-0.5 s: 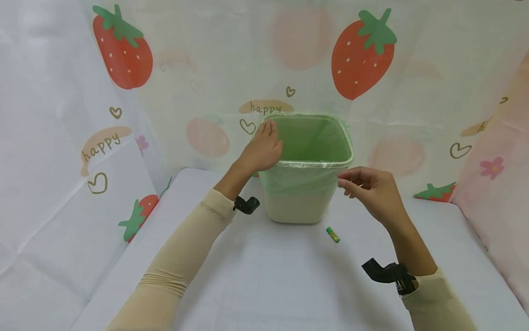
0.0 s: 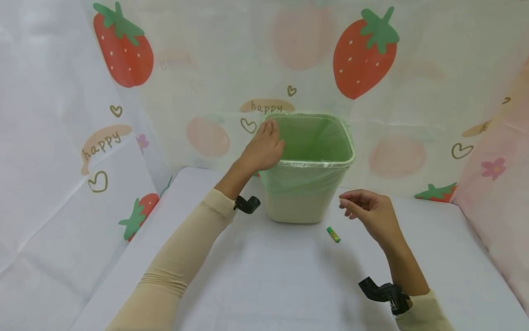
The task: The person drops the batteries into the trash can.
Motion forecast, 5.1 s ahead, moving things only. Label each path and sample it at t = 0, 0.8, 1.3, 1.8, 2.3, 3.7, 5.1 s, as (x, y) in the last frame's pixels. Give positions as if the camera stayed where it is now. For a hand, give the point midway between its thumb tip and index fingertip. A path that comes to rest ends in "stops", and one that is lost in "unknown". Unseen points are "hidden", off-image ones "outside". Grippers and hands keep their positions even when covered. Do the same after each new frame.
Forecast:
small green and yellow battery: (333, 234) (333, 234) (333, 234) (333, 234) (333, 234) (326, 230) (331, 204)
right hand: (332, 198) (329, 215) (330, 222) (329, 229) (327, 234) (322, 226) (327, 199)

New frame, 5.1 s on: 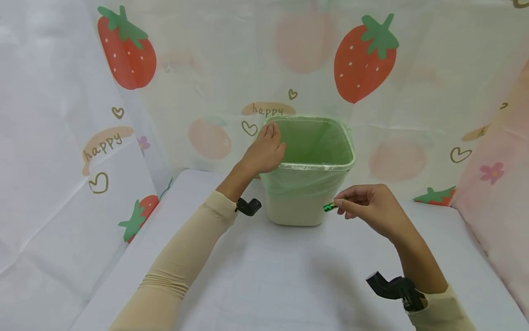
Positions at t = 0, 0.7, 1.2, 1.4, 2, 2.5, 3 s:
small green and yellow battery: (332, 206) (331, 178) (326, 161) (326, 152) (316, 142) (316, 139) hidden
right hand: (328, 201) (325, 173) (319, 156) (317, 148) (307, 139) (308, 136) (311, 136)

